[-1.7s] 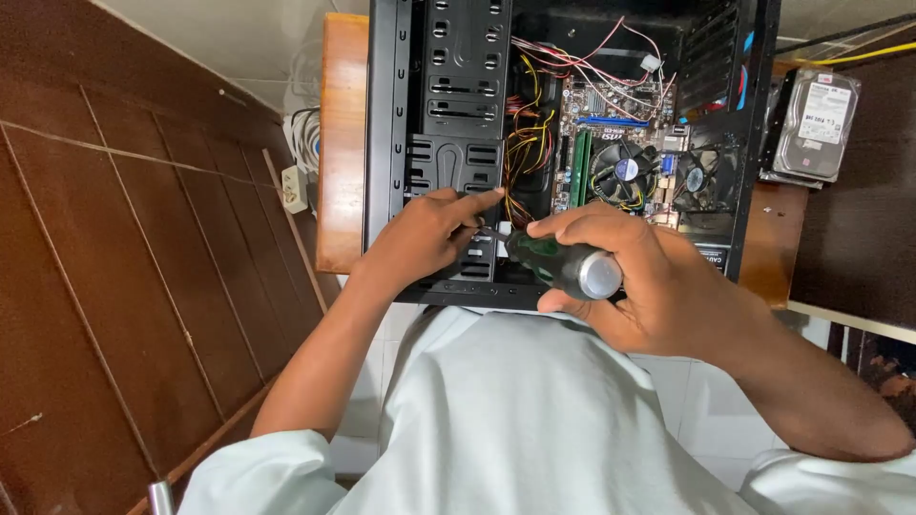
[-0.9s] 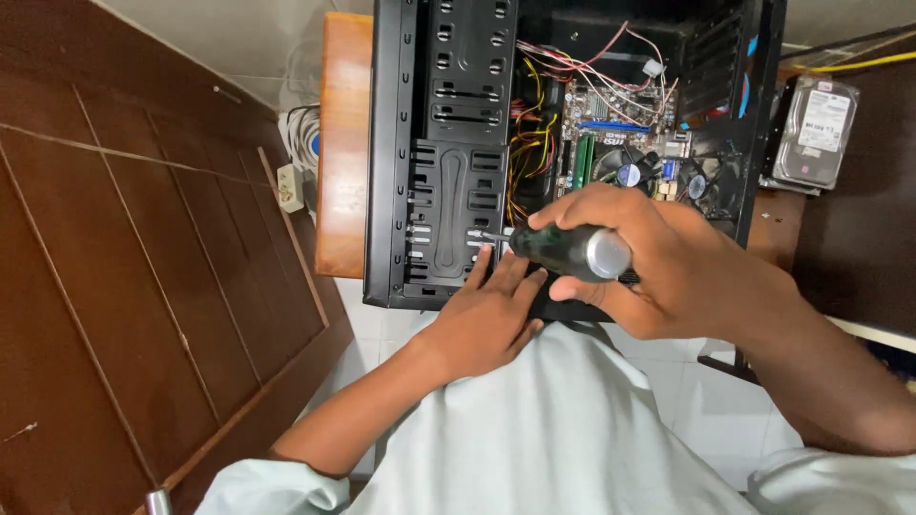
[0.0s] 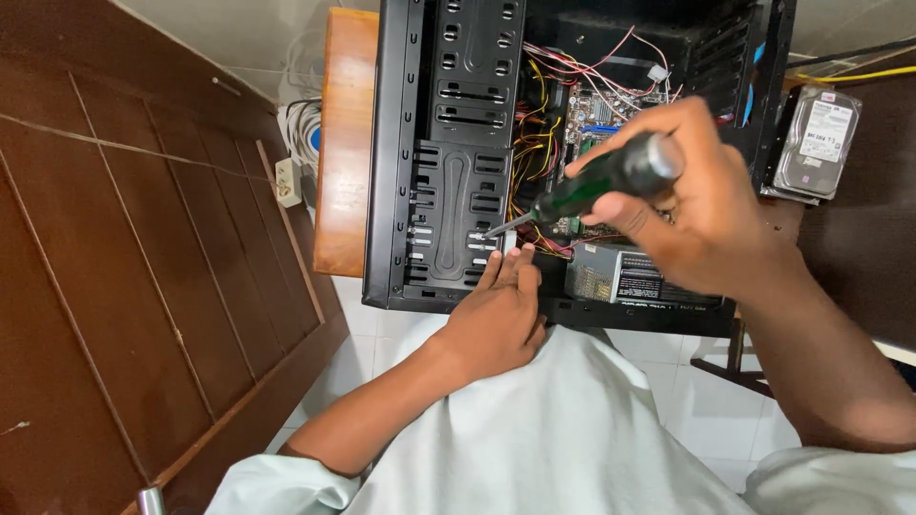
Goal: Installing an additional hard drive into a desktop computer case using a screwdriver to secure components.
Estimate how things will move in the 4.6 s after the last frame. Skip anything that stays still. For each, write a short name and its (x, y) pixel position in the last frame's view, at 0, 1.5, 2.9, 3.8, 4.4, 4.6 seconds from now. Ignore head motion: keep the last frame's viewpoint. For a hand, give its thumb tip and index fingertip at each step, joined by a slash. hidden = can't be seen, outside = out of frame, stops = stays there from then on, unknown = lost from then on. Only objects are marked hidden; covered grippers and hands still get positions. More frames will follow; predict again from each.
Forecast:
screwdriver with dark green handle: (590, 186) (518, 248) (524, 256) (521, 233) stops
left hand: (540, 320)/(526, 290) (487, 297)/(524, 281) (509, 300)/(531, 273) (501, 296)/(512, 287) (497, 294)/(509, 291) (494, 291)/(504, 295)
right hand: (592, 198)/(621, 142) (491, 283)/(558, 222) (499, 307)/(576, 236) (565, 275)/(520, 253) (627, 255)/(520, 265) (625, 258)/(515, 251)

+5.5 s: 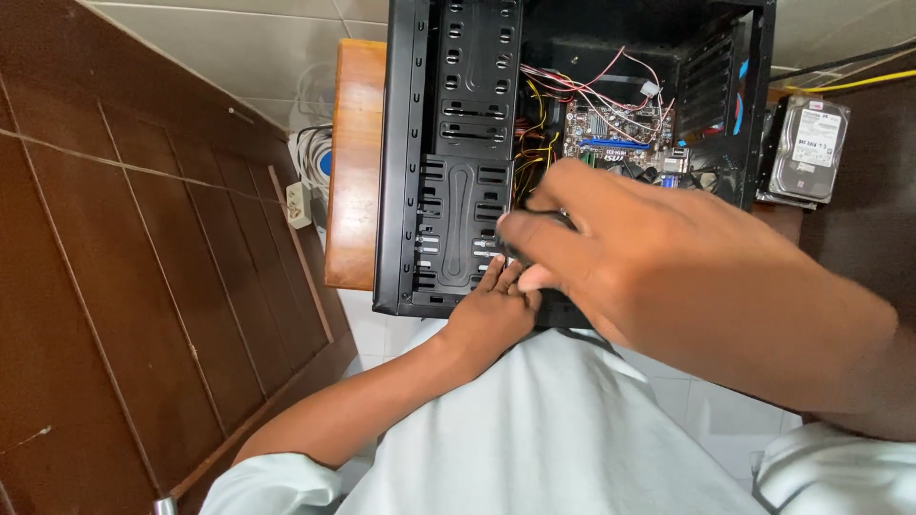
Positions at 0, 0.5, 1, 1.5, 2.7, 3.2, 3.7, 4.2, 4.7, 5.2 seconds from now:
screwdriver with dark green handle: (518, 229) (523, 238) (529, 246) (535, 241) (537, 225) (515, 238) (533, 219) (537, 232) (526, 237) (520, 237)
left hand: (511, 303)/(524, 284) (502, 301)/(530, 274) (429, 282)/(364, 234) (419, 274)/(395, 228) (417, 277)/(386, 231) (418, 277)/(382, 231) (418, 277)/(376, 240) (420, 277)/(382, 239) (422, 275)/(350, 239) (419, 273)/(368, 251)
right hand: (559, 264)/(525, 246) (585, 284)/(496, 250) (510, 294)/(591, 252) (595, 276)/(504, 246) (561, 283)/(484, 215) (598, 262)/(529, 249) (665, 255)/(514, 217) (641, 247)/(528, 230) (632, 243)/(525, 250) (647, 245)/(514, 257)

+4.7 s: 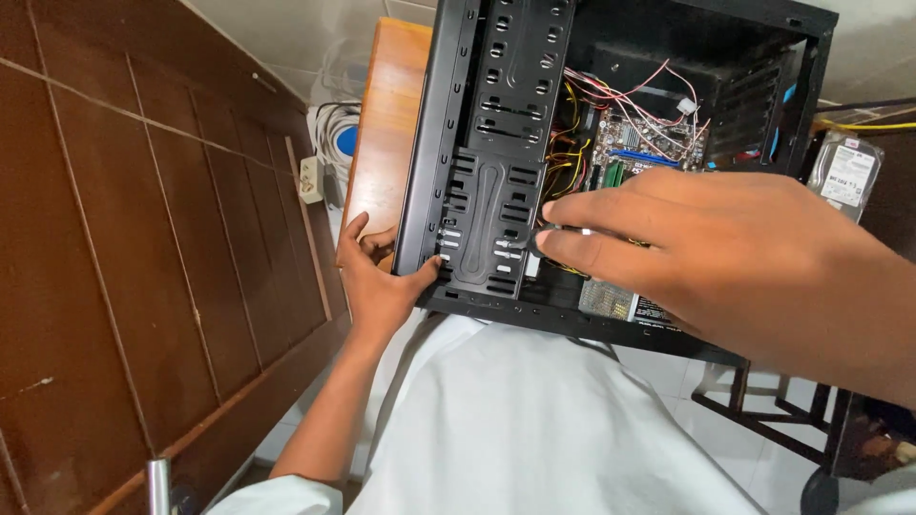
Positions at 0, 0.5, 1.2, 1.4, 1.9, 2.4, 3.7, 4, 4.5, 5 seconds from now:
screwdriver with dark green handle: (558, 233) (555, 233) (546, 251) (543, 259) (556, 251) (548, 244) (560, 244) (551, 242) (564, 245) (556, 230)
left hand: (436, 260)/(368, 215) (434, 258)/(384, 229) (430, 255)/(383, 231) (429, 270)/(388, 229) (414, 307)/(396, 243) (435, 276)/(394, 242) (436, 264)/(399, 234) (435, 262)/(398, 233) (439, 259)/(401, 240) (441, 260)/(401, 242)
right hand: (668, 252)/(557, 247) (686, 256)/(549, 252) (580, 263)/(521, 262) (599, 295)/(530, 272) (677, 286)/(574, 259) (523, 278)/(462, 194) (688, 289)/(558, 258) (635, 254)/(556, 247) (625, 282)/(547, 248) (579, 257)/(598, 182)

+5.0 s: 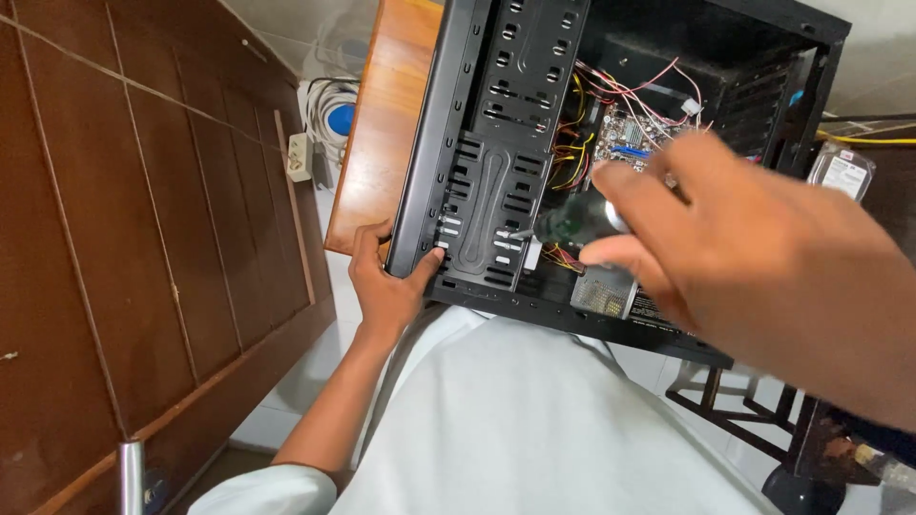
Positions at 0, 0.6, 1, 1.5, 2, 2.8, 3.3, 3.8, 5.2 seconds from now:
screwdriver with dark green handle: (570, 223) (570, 256) (582, 232) (607, 239) (635, 255) (587, 263) (626, 262) (638, 254) outside
right hand: (592, 252)/(616, 176) (587, 287)/(564, 250) (573, 286)/(590, 257) (558, 275)/(609, 279) (584, 239)/(593, 291) (512, 293)/(571, 299) (560, 220)/(588, 277) (568, 288)/(608, 288) (909, 308)/(859, 356)

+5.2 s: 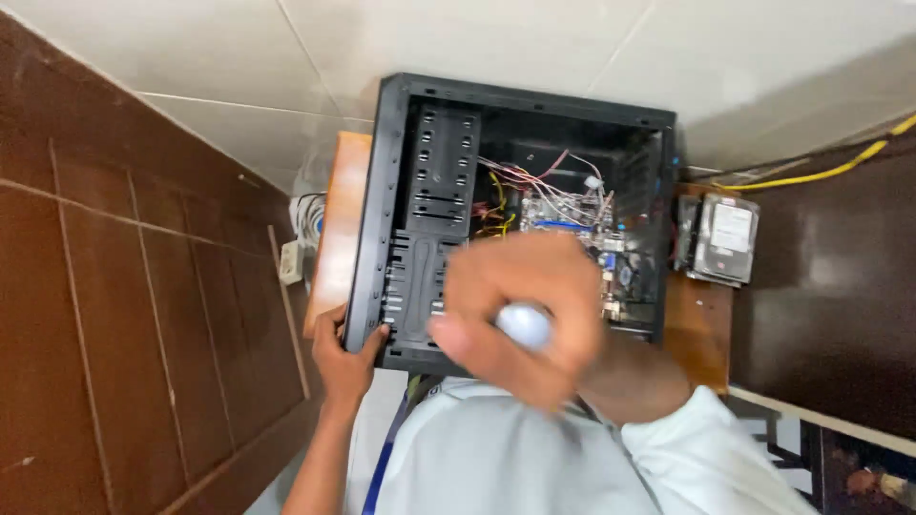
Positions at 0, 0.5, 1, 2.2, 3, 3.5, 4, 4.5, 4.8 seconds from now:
screwdriver with dark green handle: (521, 323) (633, 257) (785, 350) (675, 325) stops
hard drive with teal circuit board: (726, 239) (726, 239) (726, 239) (729, 235) (851, 276) (645, 369) (501, 383) (420, 418) (421, 401)
thin red and white wire bundle: (541, 182) (541, 182) (541, 182) (541, 182) (541, 182) (541, 182) (541, 182) (529, 171) (543, 155)
left hand: (383, 325)/(349, 311) (446, 311)/(360, 254) (442, 305)/(350, 246) (401, 292)/(371, 281) (394, 286)/(338, 252) (557, 419)/(542, 277) (469, 407)/(477, 295) (381, 439)/(383, 351) (380, 415)/(374, 341)
right hand: (437, 319)/(484, 348) (595, 264)/(616, 251) (748, 363)/(750, 326) (714, 264)/(778, 249) (838, 321)/(843, 253) (709, 358)/(608, 372) (557, 343)/(555, 356) (509, 185)/(508, 171) (548, 160)/(549, 161)

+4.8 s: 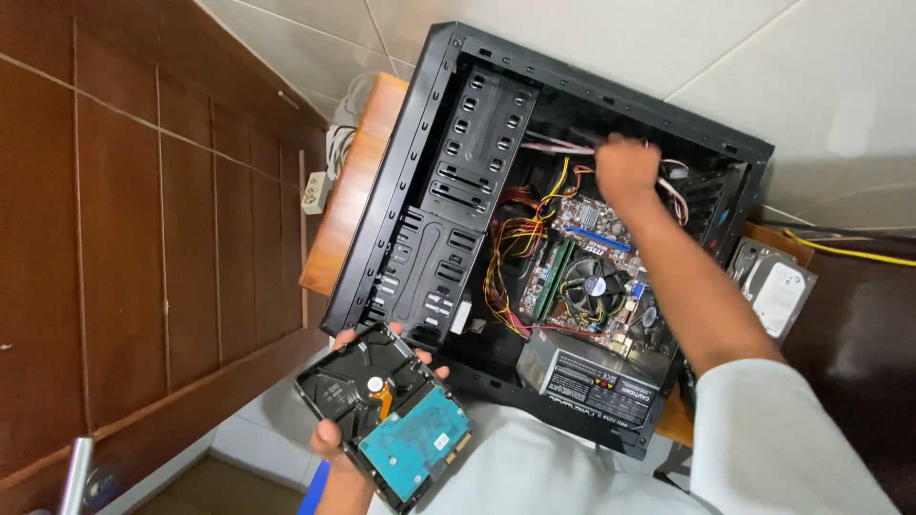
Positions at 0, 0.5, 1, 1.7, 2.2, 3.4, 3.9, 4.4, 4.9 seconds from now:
hard drive with teal circuit board: (385, 413) (414, 382) (409, 374) (444, 356) (386, 335) (381, 349) (356, 360) (355, 349) (360, 346)
yellow, red and black power cable bundle: (515, 240) (515, 240) (506, 248) (508, 243) (515, 246) (512, 293) (486, 307) (489, 287) (489, 287)
thin red and white wire bundle: (608, 152) (594, 168) stops
left hand: (331, 425)/(351, 336) (363, 378)/(385, 302) (367, 365)/(389, 296) (411, 330)/(417, 268) (344, 311)/(352, 261) (351, 326)/(348, 272) (328, 347)/(320, 293) (325, 337)/(320, 281) (331, 335)/(324, 279)
right hand: (612, 159)/(612, 160) (590, 195)/(584, 159) (530, 231)/(527, 220) (515, 213)/(516, 188) (603, 237)/(603, 208) (503, 274)/(520, 280) (461, 267)/(459, 268) (549, 272)/(526, 222) (515, 263)/(506, 185)

